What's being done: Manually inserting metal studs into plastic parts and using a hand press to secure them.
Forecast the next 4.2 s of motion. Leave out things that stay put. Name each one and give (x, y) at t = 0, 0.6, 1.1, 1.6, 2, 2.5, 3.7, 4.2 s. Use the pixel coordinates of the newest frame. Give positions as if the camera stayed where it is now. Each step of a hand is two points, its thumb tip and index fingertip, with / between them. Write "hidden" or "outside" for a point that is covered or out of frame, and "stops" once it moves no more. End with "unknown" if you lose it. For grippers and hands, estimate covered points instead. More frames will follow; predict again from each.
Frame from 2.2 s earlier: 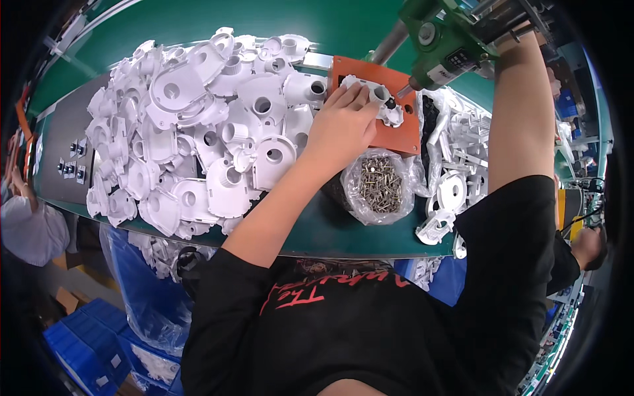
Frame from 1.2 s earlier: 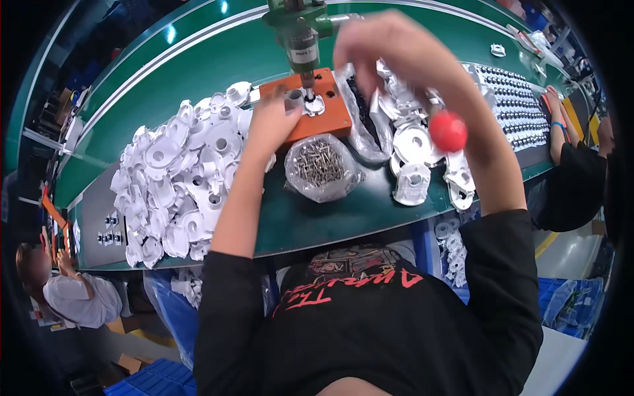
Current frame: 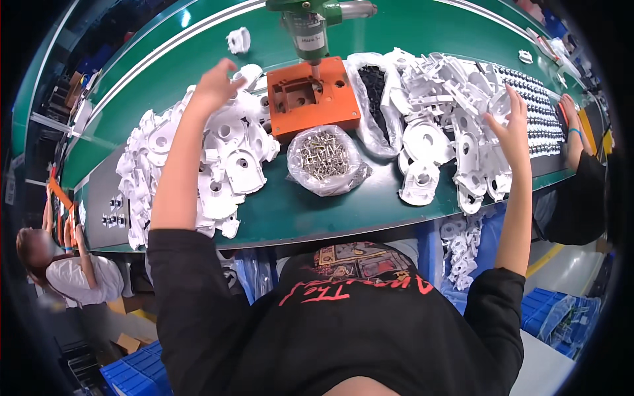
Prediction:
white plastic housing with tube: (244, 170) (245, 148) (339, 167) (358, 164) (353, 164) (349, 171) (295, 89) (307, 78)
white plastic cover plate: hidden (534, 114) (386, 156) (379, 158) (372, 160) (367, 169) (306, 92) (320, 82)
left hand: (240, 80)/(228, 69) (228, 151)/(227, 138) (331, 135)/(344, 134) (375, 186)/(353, 148) (373, 192)/(348, 155) (373, 197)/(342, 164) (289, 105)/(287, 93) (300, 92)/(302, 86)
right hand: (491, 111)/(505, 85) (527, 114)/(539, 91) (405, 162)/(407, 104) (387, 159)/(388, 131) (384, 159)/(386, 133) (377, 164)/(378, 135) (324, 162)/(322, 145) (367, 110)/(372, 103)

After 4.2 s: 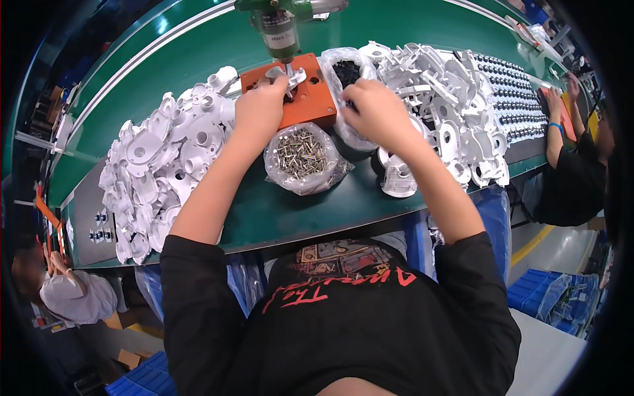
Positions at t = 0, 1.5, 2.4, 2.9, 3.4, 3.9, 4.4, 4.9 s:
white plastic housing with tube: (281, 77) (279, 89) stops
white plastic cover plate: (295, 80) (292, 96) (290, 97) (298, 97) stops
left hand: (275, 92)/(277, 86) (271, 109)/(271, 104) (273, 109)/(272, 87) (276, 107)/(275, 97) stops
right hand: (343, 105)/(348, 98) (305, 76)/(303, 69) (305, 110)/(303, 102) (317, 153)/(314, 148) (307, 94)/(307, 93) (305, 73)/(309, 70) (301, 78)/(308, 74) (304, 78)/(308, 75)

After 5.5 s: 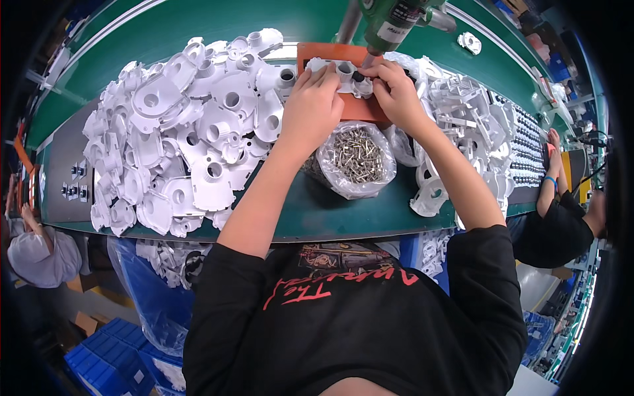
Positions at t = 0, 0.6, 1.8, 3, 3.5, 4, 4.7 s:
hand press lever with red knob: hidden hidden hidden hidden hidden (450, 74) (537, 46)
white plastic housing with tube: (342, 76) (340, 78) (339, 75) (360, 66) (356, 67) (327, 68) (555, 127)
white plastic cover plate: (359, 89) (357, 89) (362, 89) (357, 90) (357, 89) (332, 91) (339, 89)
left hand: (332, 92)/(333, 82) (333, 91)/(333, 83) (333, 92)/(332, 82) (329, 94)/(331, 78) (330, 92)/(331, 77) (313, 96)/(312, 85) (329, 80)/(318, 64)
right hand: (377, 82)/(363, 70) (379, 93)/(363, 77) outside unknown

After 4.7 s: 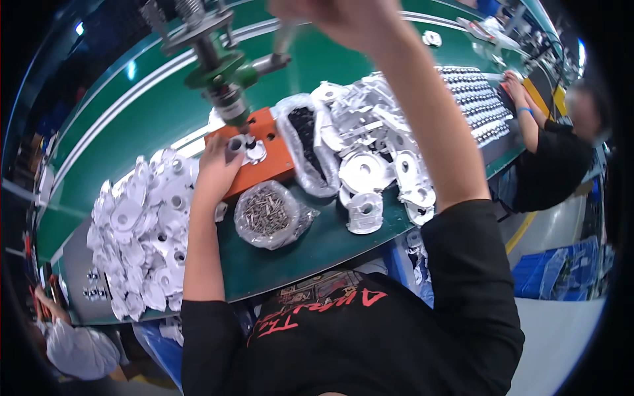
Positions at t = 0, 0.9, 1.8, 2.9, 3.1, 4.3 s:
hand press lever with red knob: (283, 38) (261, 38) stops
white plastic housing with tube: (237, 148) (177, 114) (228, 105) stops
white plastic housing with tube: (215, 119) (215, 119) (237, 100) (275, 200) (270, 181) (245, 135)
white plastic cover plate: (365, 213) (364, 212) (389, 217) (295, 210) (287, 187) (259, 137)
left hand: (242, 152)/(230, 141) (200, 106)/(192, 101) (208, 98)/(207, 87) (273, 221)/(266, 190) (262, 227)/(247, 194) (243, 155)/(243, 149)
right hand: outside (355, 233)/(369, 200) (401, 213)/(378, 196) (301, 232)/(303, 165) (283, 222)/(302, 152) (273, 206)/(272, 202)

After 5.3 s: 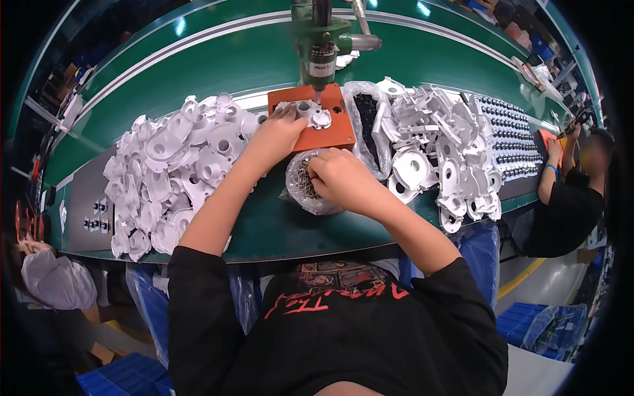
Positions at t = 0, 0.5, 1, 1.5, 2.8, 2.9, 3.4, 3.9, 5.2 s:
left hand: (296, 130)/(299, 123) (304, 124)/(302, 117) stops
right hand: (317, 176)/(318, 172) (318, 180)/(315, 174) (370, 115)/(366, 108) (368, 108)/(369, 107) (322, 112)/(329, 105) (318, 112)/(327, 105) (320, 173)/(317, 164) (311, 176)/(310, 167) (325, 151)/(320, 141)

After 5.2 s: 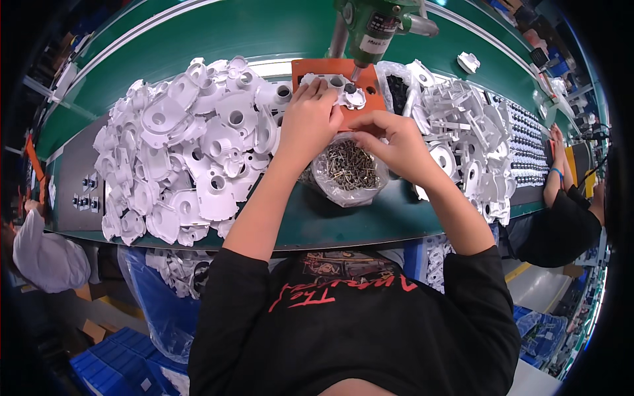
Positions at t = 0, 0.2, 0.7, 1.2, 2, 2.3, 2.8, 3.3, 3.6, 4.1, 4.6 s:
right hand: (357, 136)/(353, 124) (359, 131)/(356, 124) (361, 125)/(361, 119) (374, 109)/(374, 106) (376, 108)/(377, 107) (368, 111)/(369, 111) (368, 113)/(368, 111) (370, 113)/(369, 109) (369, 113)/(368, 109) (371, 112)/(367, 107) (358, 112)/(359, 98)

